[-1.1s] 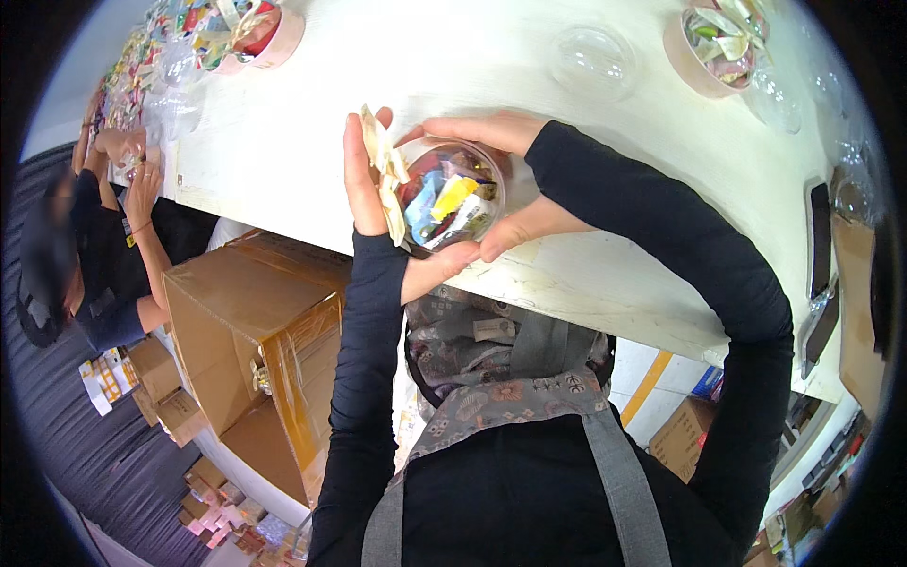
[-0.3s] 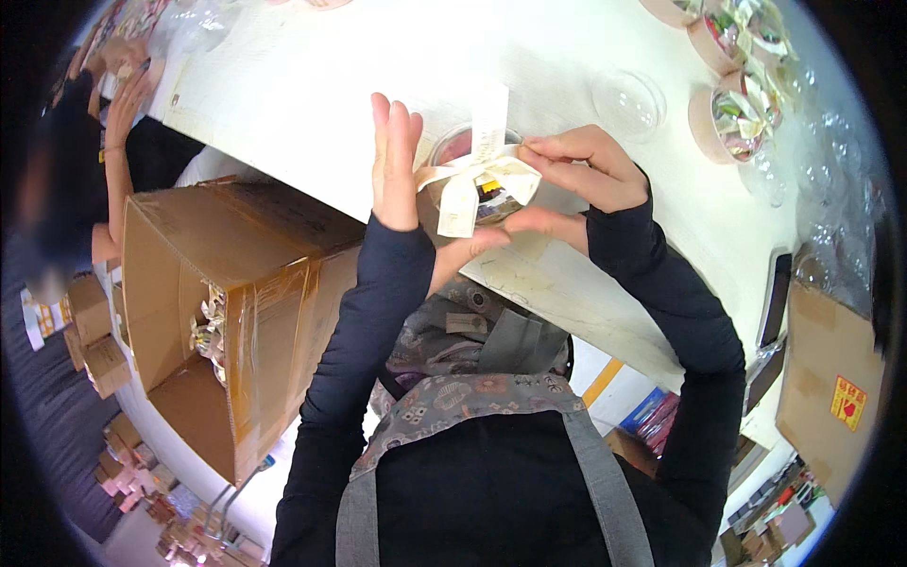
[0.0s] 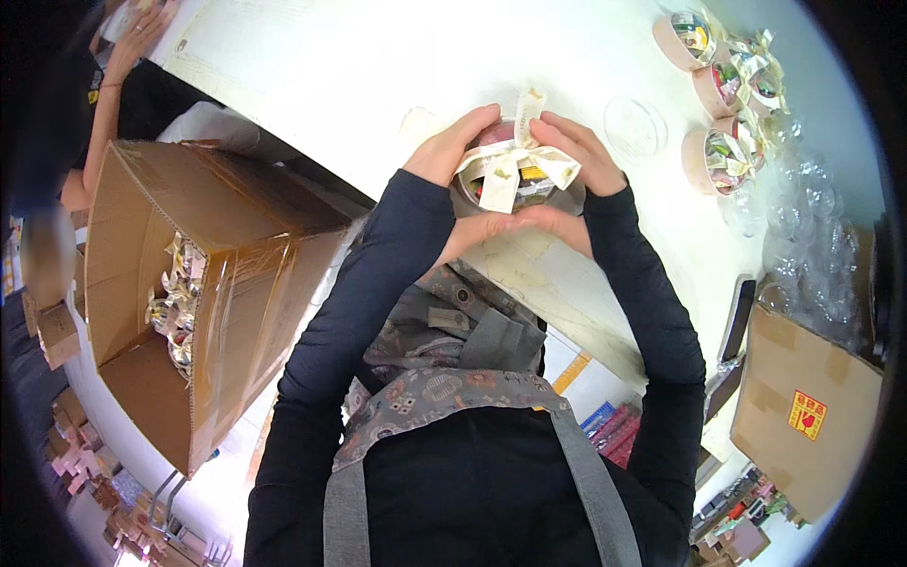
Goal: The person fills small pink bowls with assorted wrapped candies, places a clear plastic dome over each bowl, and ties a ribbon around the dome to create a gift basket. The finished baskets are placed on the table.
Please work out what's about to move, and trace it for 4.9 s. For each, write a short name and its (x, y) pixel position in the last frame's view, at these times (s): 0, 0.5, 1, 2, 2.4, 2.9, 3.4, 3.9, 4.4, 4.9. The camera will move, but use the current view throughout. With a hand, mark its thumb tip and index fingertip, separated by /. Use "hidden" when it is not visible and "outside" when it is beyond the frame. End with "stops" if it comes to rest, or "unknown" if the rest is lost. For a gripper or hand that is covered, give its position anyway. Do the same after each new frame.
pink candy bowl with clear dome and cream bow: (513, 170) (512, 161) (502, 168) (508, 193) (510, 197) (501, 137) (515, 136) (598, 38) (643, 25) (643, 25)
pink candy bowl with red packet and cream ribbon: outside outside outside outside outside outside outside outside (461, 54) (500, 112)
clear plastic dome: (635, 128) (635, 128) (635, 128) (635, 128) (635, 128) (635, 128) (635, 128) (627, 137) (618, 148) (572, 162)
left hand: (516, 224)/(490, 109) (509, 220)/(493, 104) (497, 219)/(492, 106) (494, 247)/(483, 132) (486, 223)/(480, 147) (495, 183)/(460, 88) (483, 178)/(506, 101) outside (477, 149)/(403, 61) (486, 123)/(478, 52)
right hand: (508, 222)/(523, 127) (526, 218)/(535, 110) (536, 212)/(530, 118) (532, 247)/(529, 143) (506, 244)/(518, 133) (501, 192)/(522, 73) (506, 195)/(541, 70) (584, 67)/(614, 3) (608, 172)/(631, 115) (541, 155)/(564, 127)

